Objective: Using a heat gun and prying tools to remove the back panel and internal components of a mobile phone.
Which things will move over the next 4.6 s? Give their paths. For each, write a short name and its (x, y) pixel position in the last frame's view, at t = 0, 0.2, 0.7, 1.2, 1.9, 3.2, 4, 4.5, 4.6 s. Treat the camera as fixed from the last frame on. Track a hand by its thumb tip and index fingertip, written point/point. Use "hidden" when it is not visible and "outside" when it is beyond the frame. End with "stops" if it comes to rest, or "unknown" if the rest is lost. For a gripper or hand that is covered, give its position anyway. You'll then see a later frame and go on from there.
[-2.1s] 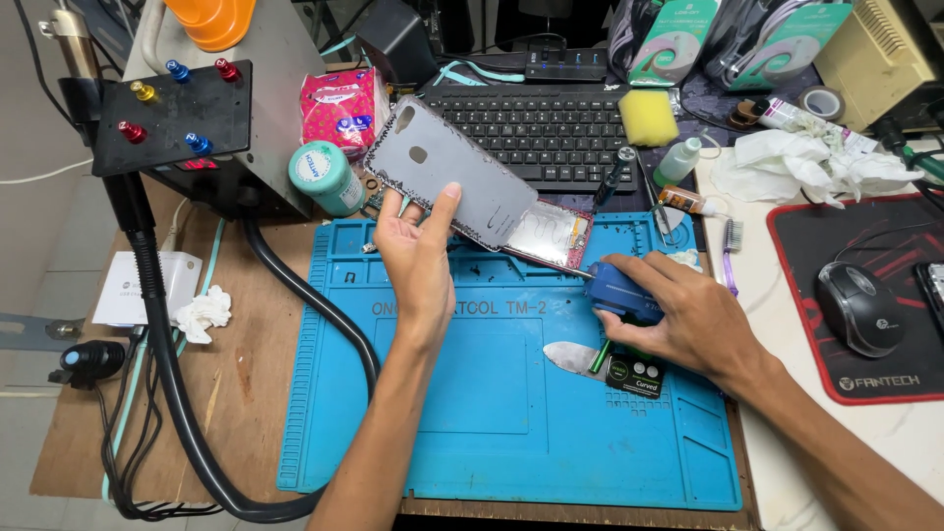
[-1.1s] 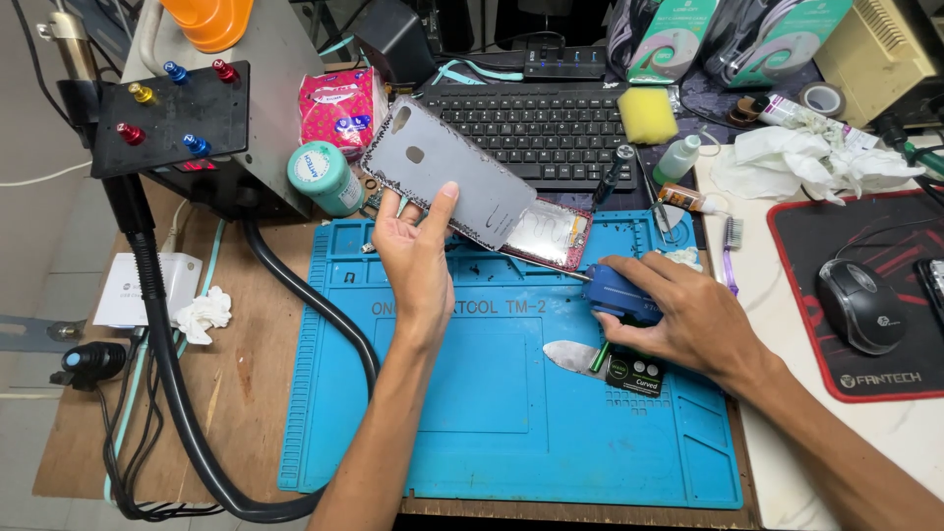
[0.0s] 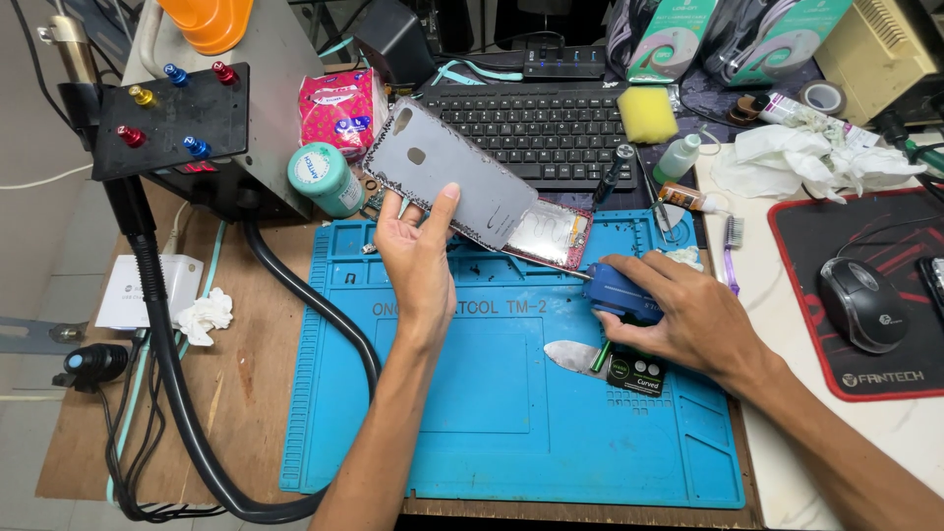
grey phone back panel: (450, 173) (450, 174) (452, 174) (451, 174) (453, 174) (448, 178) (505, 274) stops
blue electric glue remover tool: (637, 299) (637, 299) (637, 299) (637, 299) (636, 300) (643, 298) (659, 283) stops
left hand: (457, 187)/(418, 158) (458, 186)/(419, 157) (460, 188)/(420, 157) (458, 188)/(415, 156) (460, 188)/(417, 156) (453, 189)/(421, 163) (506, 221)/(513, 193) (518, 224)/(528, 214) (520, 225)/(527, 215)
right hand: (599, 315)/(604, 264) (600, 315)/(605, 263) (599, 316)/(603, 264) (599, 317)/(605, 264) (600, 316)/(605, 264) (605, 315)/(607, 261) (616, 299)/(630, 242) stops

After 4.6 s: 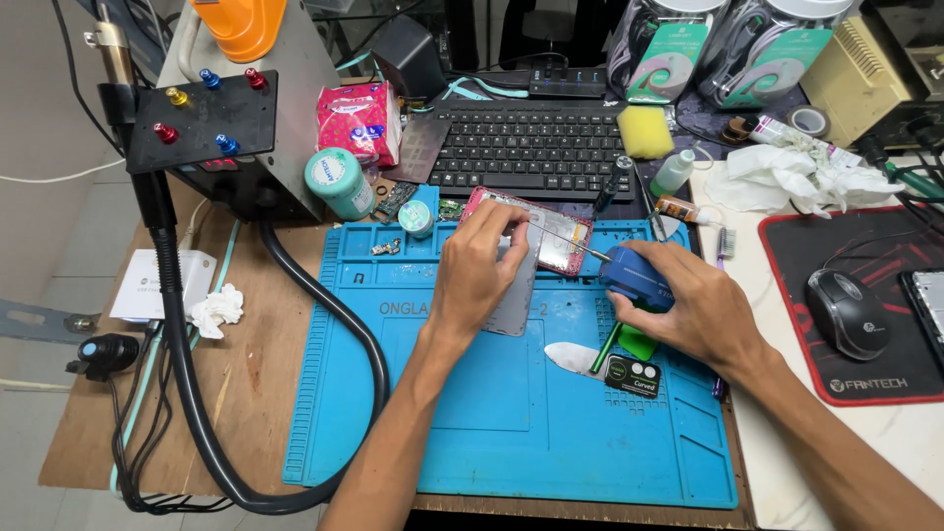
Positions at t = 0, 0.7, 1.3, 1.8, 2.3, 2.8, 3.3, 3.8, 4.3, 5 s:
blue electric glue remover tool: (649, 285) (646, 285) (656, 286) (650, 320) (651, 345) (750, 304) (652, 322) (651, 317) (649, 314) (648, 281)
left hand: (522, 226)/(530, 217) (517, 228)/(525, 219) (540, 252)/(534, 246) (527, 360)/(512, 363) (530, 427)/(521, 441) (469, 486)/(457, 493) (499, 408)/(488, 410) (469, 350)/(452, 350) (441, 244)/(452, 239) (469, 253)/(473, 240)
right hand: (609, 301)/(624, 245) (608, 301)/(621, 246) (616, 307)/(624, 249) (602, 352)/(626, 297) (622, 387)/(638, 313) (697, 326)/(728, 273) (613, 355)/(635, 297) (608, 346)/(634, 294) (604, 340)/(629, 288) (610, 302)/(630, 241)

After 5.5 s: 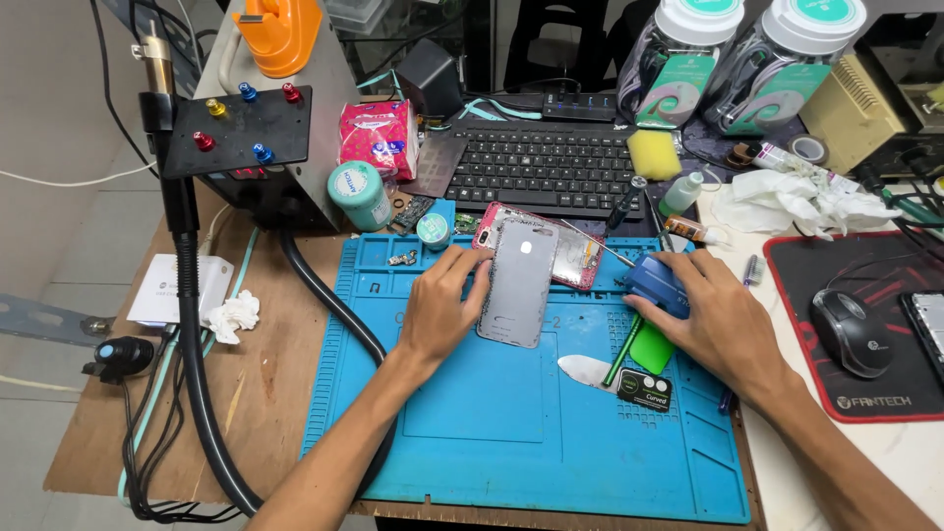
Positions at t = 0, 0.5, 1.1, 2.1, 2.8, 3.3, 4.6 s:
grey phone back panel: (518, 283) (518, 283) (518, 283) (518, 283) (518, 283) (518, 283) (567, 250)
blue electric glue remover tool: (671, 292) (674, 287) (692, 294) stops
black heat gun with hose: (170, 158) (170, 158) (170, 158) (181, 153) (116, 121) (318, 204) (438, 197)
left hand: (487, 267)/(492, 255) (491, 268)/(495, 258) (334, 196)/(361, 213) (167, 220)/(201, 208) (43, 229)/(125, 170) (103, 244)/(235, 181) (492, 152)/(458, 210)
right hand: (632, 305)/(661, 257) (634, 295)/(653, 245) (487, 384)/(481, 364) (430, 431)/(425, 409) (430, 431)/(427, 407) (513, 364)/(521, 345) (580, 279)/(579, 282)

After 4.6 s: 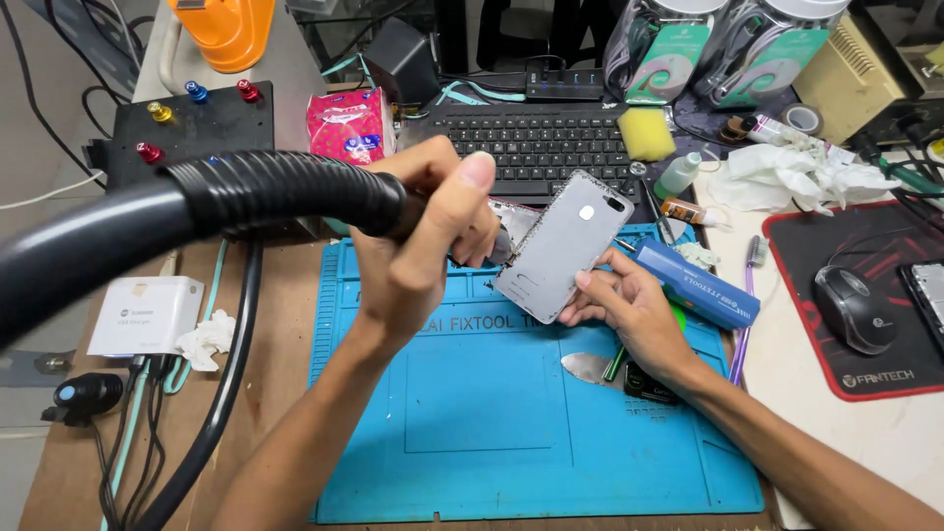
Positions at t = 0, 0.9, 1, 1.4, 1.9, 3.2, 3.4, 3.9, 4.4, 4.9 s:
black heat gun with hose: (425, 218) (474, 219) (473, 220) (477, 221) (473, 219) (470, 218) (472, 218) (474, 223) (474, 226) (467, 222)
left hand: (486, 166)/(450, 232) (525, 182)/(477, 238) (522, 180)/(473, 232) (523, 183)/(477, 236) (524, 171)/(494, 240) (520, 167)/(487, 238) (520, 167)/(487, 238) (519, 169)/(496, 242) (534, 181)/(501, 247) (537, 183)/(495, 247)

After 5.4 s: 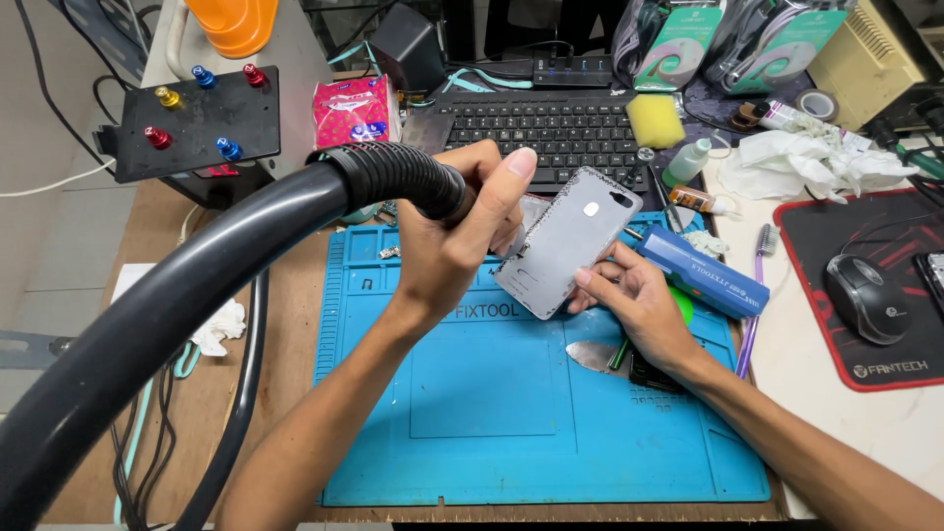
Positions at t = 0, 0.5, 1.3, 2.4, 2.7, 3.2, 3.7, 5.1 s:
left hand: (530, 155)/(497, 230) (528, 160)/(502, 232) (533, 155)/(504, 226) (524, 149)/(499, 226) (505, 140)/(489, 218) (519, 143)/(494, 222) stops

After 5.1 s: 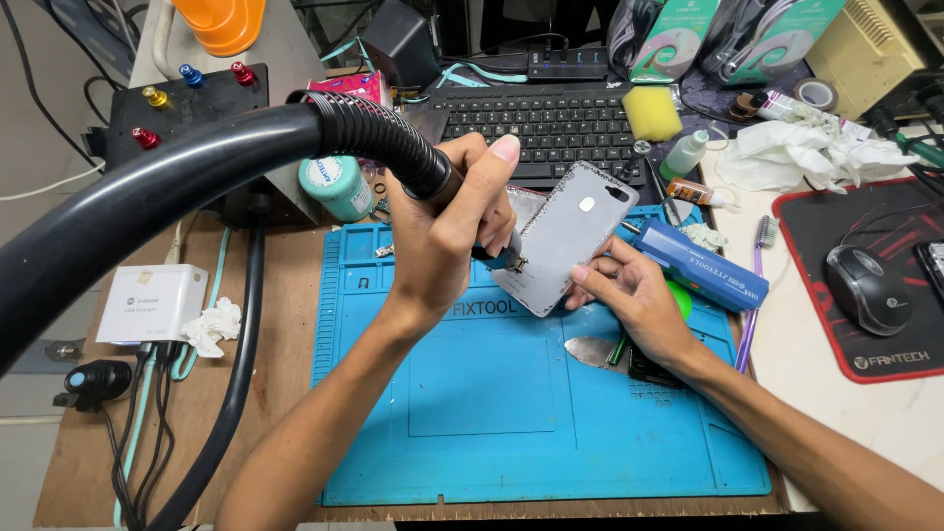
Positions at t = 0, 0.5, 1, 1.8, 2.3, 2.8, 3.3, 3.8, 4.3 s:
left hand: (511, 142)/(484, 220) (508, 137)/(484, 214) (521, 142)/(485, 217) (498, 134)/(481, 213) (500, 136)/(484, 215) (514, 137)/(486, 216) (535, 156)/(492, 224) (522, 142)/(493, 221) (519, 144)/(489, 220)

